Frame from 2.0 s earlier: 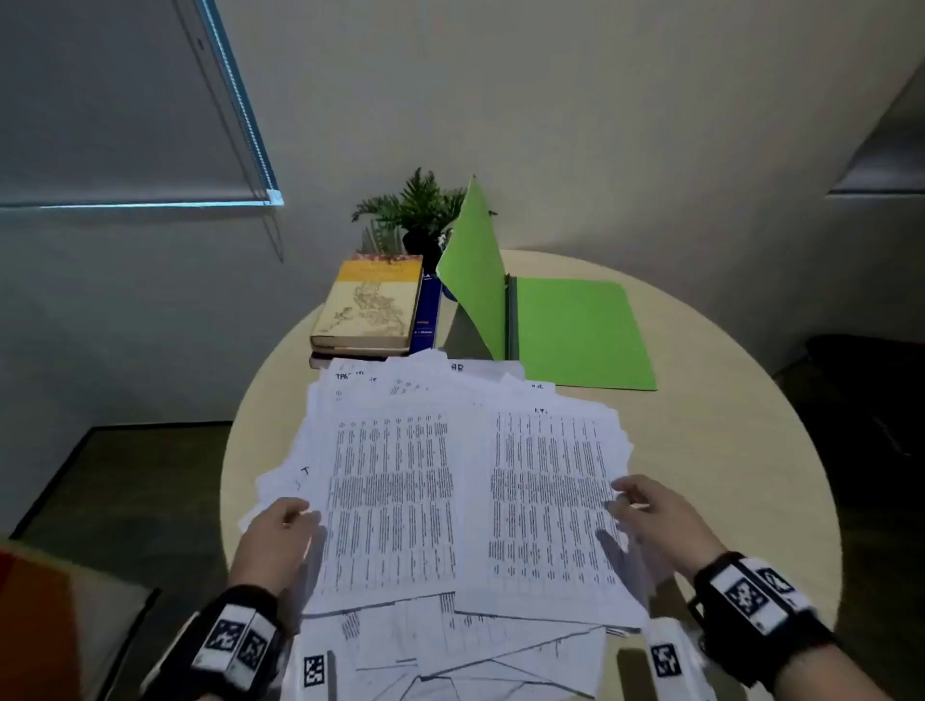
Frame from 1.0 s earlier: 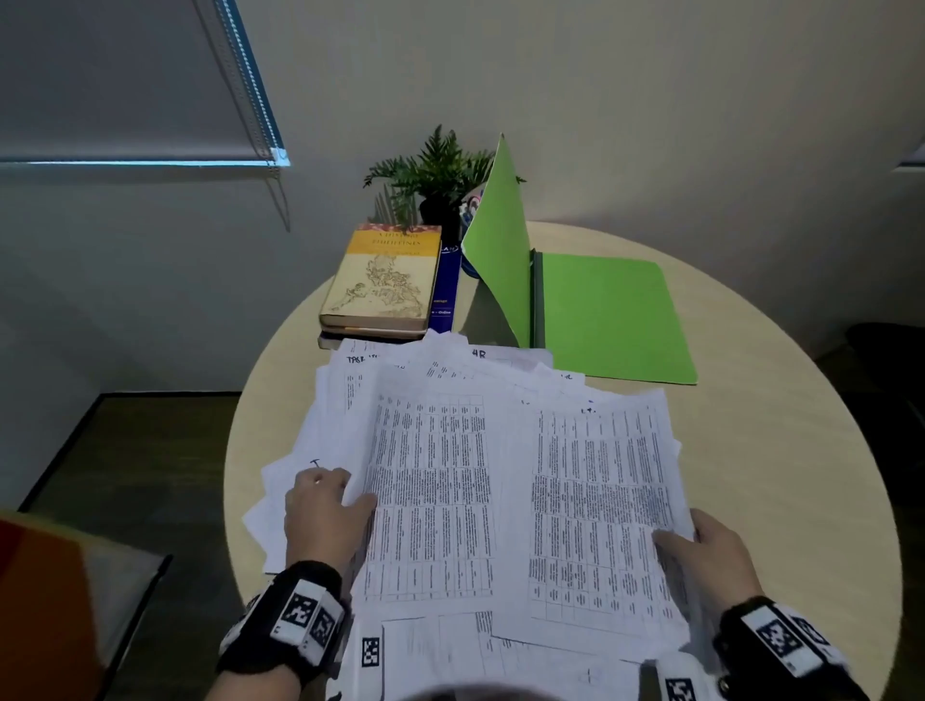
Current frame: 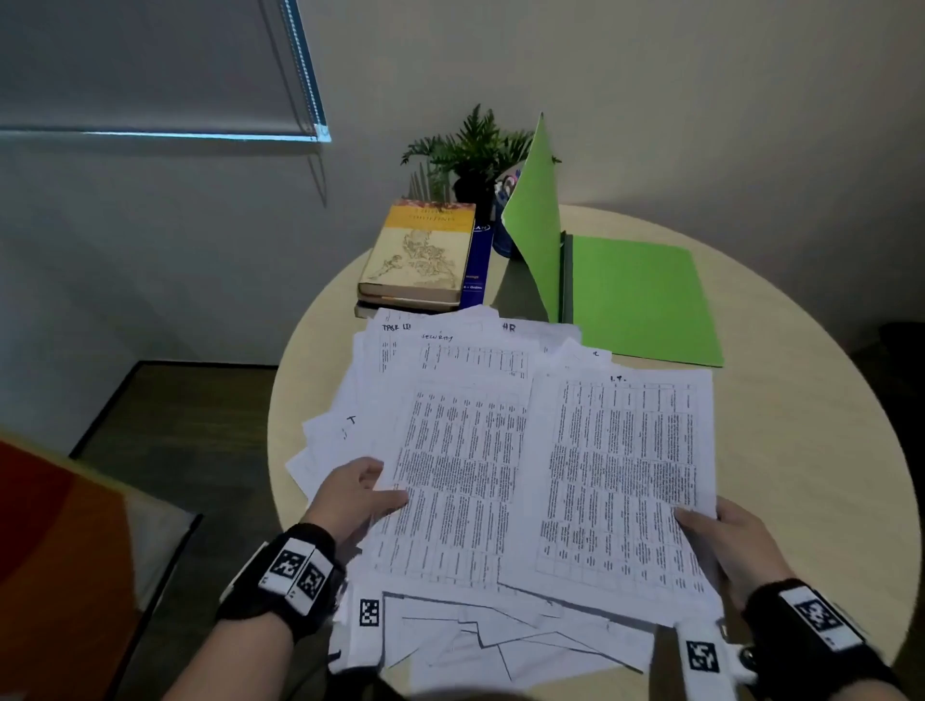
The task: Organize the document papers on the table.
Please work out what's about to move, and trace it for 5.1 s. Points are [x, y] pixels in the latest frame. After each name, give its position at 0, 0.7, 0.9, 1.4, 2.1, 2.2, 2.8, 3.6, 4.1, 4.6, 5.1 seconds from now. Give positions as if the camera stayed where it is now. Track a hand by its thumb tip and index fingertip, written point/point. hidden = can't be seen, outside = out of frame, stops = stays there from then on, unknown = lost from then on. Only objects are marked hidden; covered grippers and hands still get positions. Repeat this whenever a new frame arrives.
printed table sheets: [451, 477] [426, 469] [402, 443] hidden hidden hidden hidden hidden hidden hidden hidden
table sheet marked I.T. in black: [619, 484] [548, 480] [506, 491] [475, 464] [408, 437] [401, 440] [420, 467] hidden hidden hidden hidden
table sheet marked HR: hidden hidden hidden [579, 423] [553, 507] [559, 500] [580, 452] [451, 480] [439, 457] [405, 456] [395, 452]
bunch of sheets marked H.R.: hidden hidden hidden hidden hidden hidden hidden [566, 458] [581, 477] [591, 485] [526, 456]
left hand: [409, 486]/[385, 469] [427, 480]/[440, 479] [452, 496]/[440, 471] [422, 478]/[419, 463] [357, 475]/[356, 460] [351, 477]/[349, 464] [395, 472]/[393, 466] [386, 505]/[384, 485] [366, 484]/[367, 463] [337, 487]/[338, 472] [325, 486]/[330, 471]
right hand: [676, 518]/[667, 498] [595, 493]/[617, 461] [568, 500]/[574, 467] [541, 480]/[565, 448] [614, 500]/[619, 489] [639, 489]/[639, 497] [662, 464]/[660, 461] [558, 508]/[628, 474] [601, 503]/[662, 502] [666, 499]/[668, 497] [563, 456]/[566, 449]

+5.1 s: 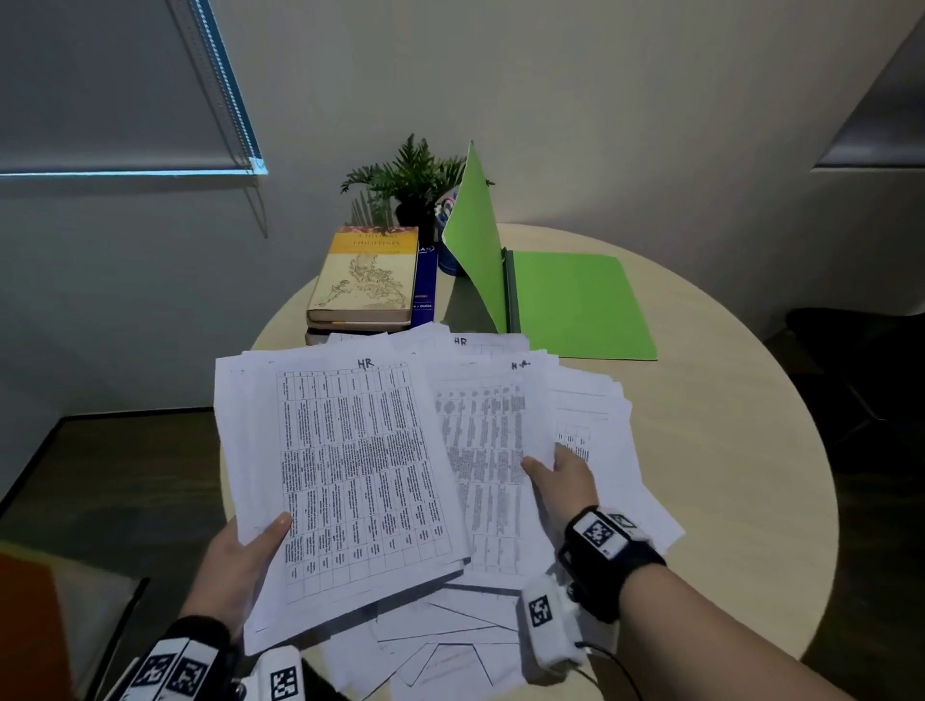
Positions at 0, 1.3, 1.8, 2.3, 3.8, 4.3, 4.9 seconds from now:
table sheet marked HR: [358, 474] [365, 483] [370, 485] [385, 477] hidden hidden hidden
bunch of sheets marked H.R.: [488, 463] [504, 489] [540, 480] [643, 377] [506, 478] [654, 443] [687, 435]
left hand: [288, 517]/[292, 503] [295, 525]/[298, 510] [299, 527]/[303, 514] [309, 511]/[312, 493] [474, 508]/[459, 483] [509, 499]/[507, 486] unknown
right hand: [523, 458]/[526, 451] [559, 500]/[572, 496] [608, 483]/[615, 455] [713, 396]/[705, 384] [570, 476]/[568, 437] [730, 496]/[709, 466] unknown

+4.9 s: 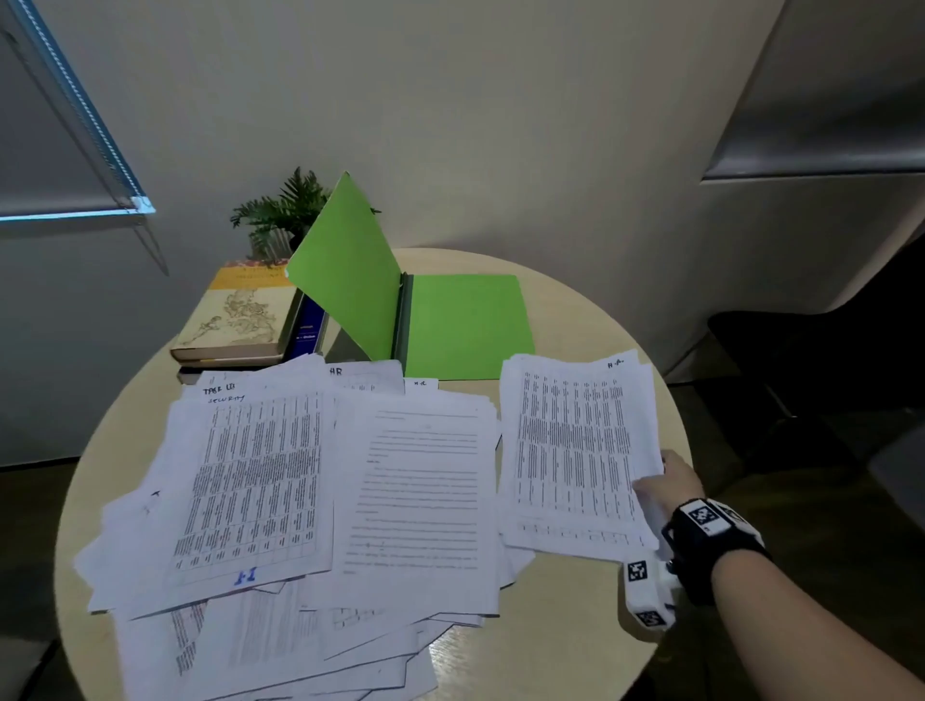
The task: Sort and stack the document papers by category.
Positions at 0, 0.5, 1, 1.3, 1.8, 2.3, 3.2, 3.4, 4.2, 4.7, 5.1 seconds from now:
bunch of sheets marked H.R.: [532, 453] [558, 444] stops
table sheet marked Security and I.T: [249, 489] [249, 489] [249, 489] [249, 489] [257, 486] [231, 508] [229, 524] [199, 530] hidden hidden hidden
plain text document: [413, 499] [413, 499] [413, 499] [413, 499] [413, 499] [413, 499] [399, 475] [341, 499] [219, 525] [175, 522] [149, 509]
sheet marked TASK LIST in blue: hidden hidden hidden hidden hidden hidden hidden hidden [391, 513] [390, 495] [354, 419]

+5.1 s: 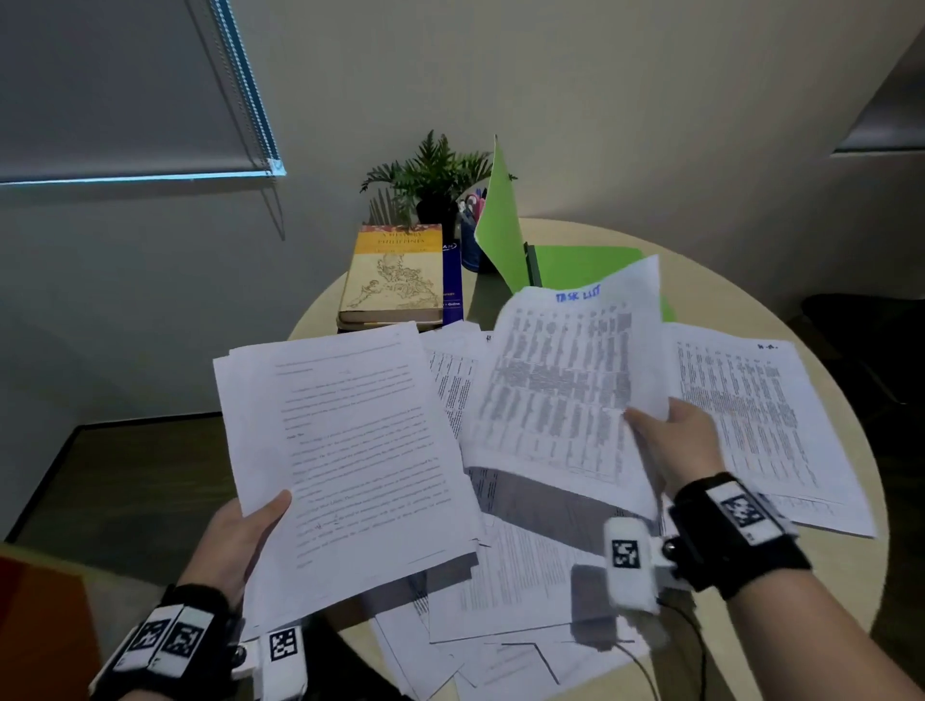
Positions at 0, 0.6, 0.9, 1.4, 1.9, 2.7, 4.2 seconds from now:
plain text document: [358, 463] [294, 483] [314, 488] [341, 491] [340, 498] [412, 481] hidden
sheet marked TASK LIST in blue: [567, 383] [454, 431] [466, 435] [530, 505] [539, 494] [641, 390] [405, 521]
sheet marked TASK LIST in black: [454, 379] [454, 379] [454, 379] [454, 379] [454, 379] [454, 379] [492, 426]
left hand: [296, 494]/[304, 490] [231, 524]/[235, 519] [246, 528]/[251, 519] [273, 530]/[281, 520] [272, 538]/[280, 528] [339, 510]/[347, 499] [339, 533]/[339, 505]
right hand: [620, 412]/[620, 409] [482, 467]/[524, 437] [524, 463]/[517, 461] [591, 522]/[599, 520] [605, 495]/[602, 491] [712, 435]/[703, 444] [546, 467]/[581, 436]

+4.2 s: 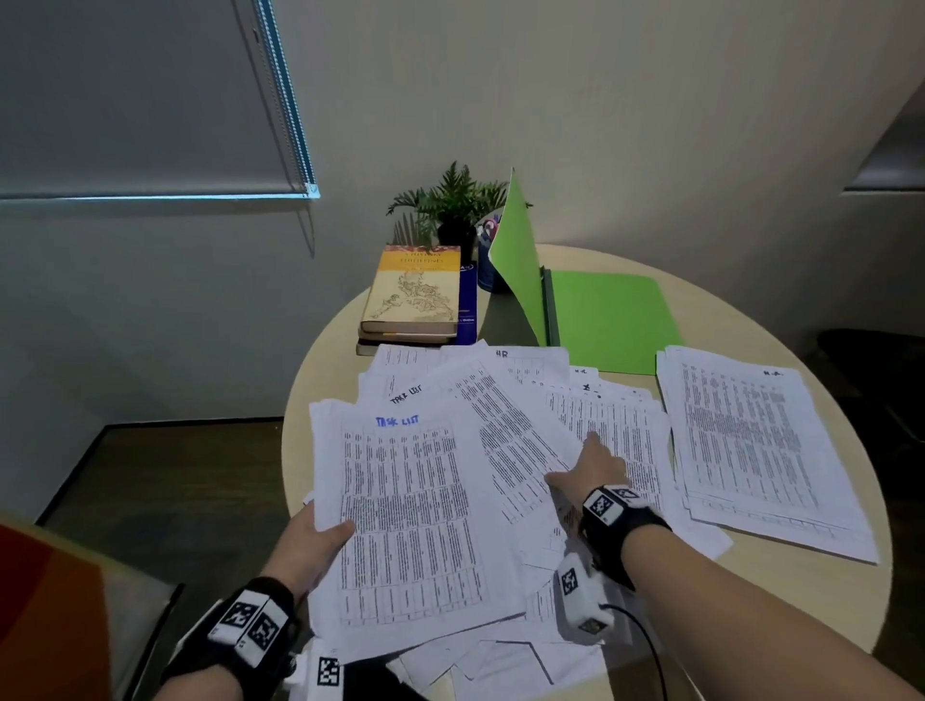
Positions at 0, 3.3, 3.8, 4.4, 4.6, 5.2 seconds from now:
sheet marked TASK LIST in black: [499, 434] [749, 429] stops
unlabelled table sheet: [624, 441] [624, 441] [600, 462] [592, 467] [525, 496] [430, 500]
hole-punched sheet marked HR: hidden [457, 426] [457, 426] [457, 426] [457, 426] [502, 427]

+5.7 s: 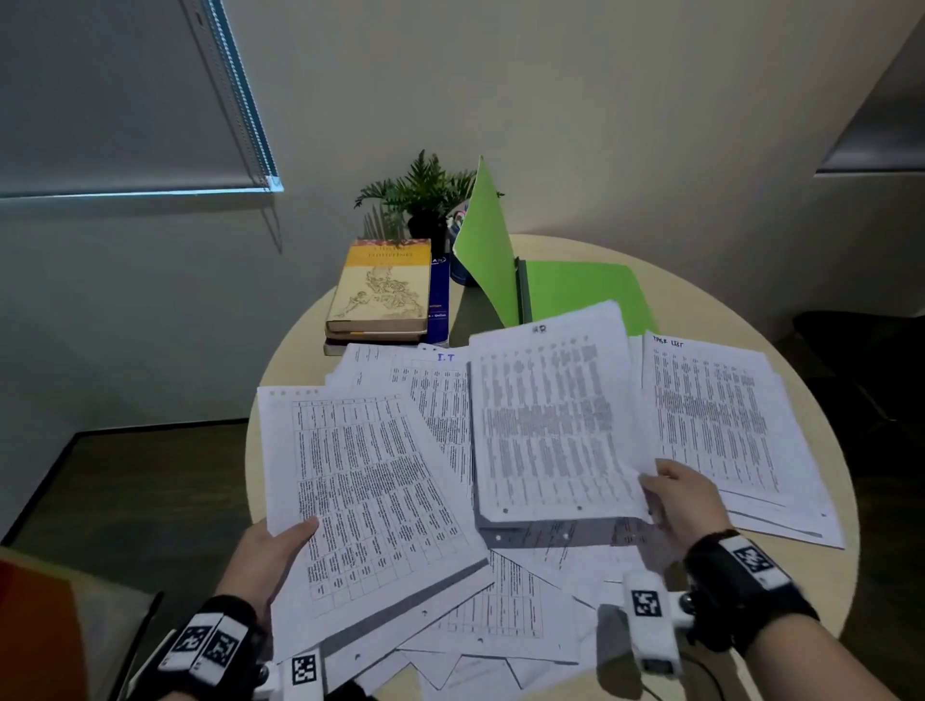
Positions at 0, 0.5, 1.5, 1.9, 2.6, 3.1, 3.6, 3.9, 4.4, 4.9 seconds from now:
hole-punched sheet marked HR: [552, 419] [456, 497] [418, 488] [419, 490] hidden hidden hidden hidden hidden hidden
table sheet marked FORM: [576, 444] [576, 444] [561, 452] [612, 432] [471, 477] [360, 475] [322, 481] [330, 496] [335, 487] [321, 497]
table sheet marked I.T in blue: [441, 397] [441, 397] [441, 397] [441, 397] [441, 397] [441, 397] [462, 418] [459, 434] [444, 435] [471, 390]
sheet with large TASK LIST heading: [359, 493] [359, 493] [359, 493] [359, 493] [359, 493] [359, 493] [359, 493] [359, 493] [435, 550] [448, 485]
left hand: [316, 522]/[319, 514] [417, 510]/[417, 504] [380, 504]/[344, 497] [370, 504]/[346, 488] [368, 480]/[372, 470] [305, 522]/[305, 500] [275, 529]/[275, 507] [288, 544]/[287, 522] [291, 539]/[292, 520] [273, 548]/[274, 529]
right hand: [644, 484]/[634, 480] [546, 520]/[551, 519] [610, 498]/[624, 446] [685, 465]/[680, 475] [544, 509]/[533, 488] [482, 466]/[527, 445] [519, 470]/[522, 476] [511, 494]/[508, 500] [481, 494]/[479, 496] [515, 456]/[516, 441]

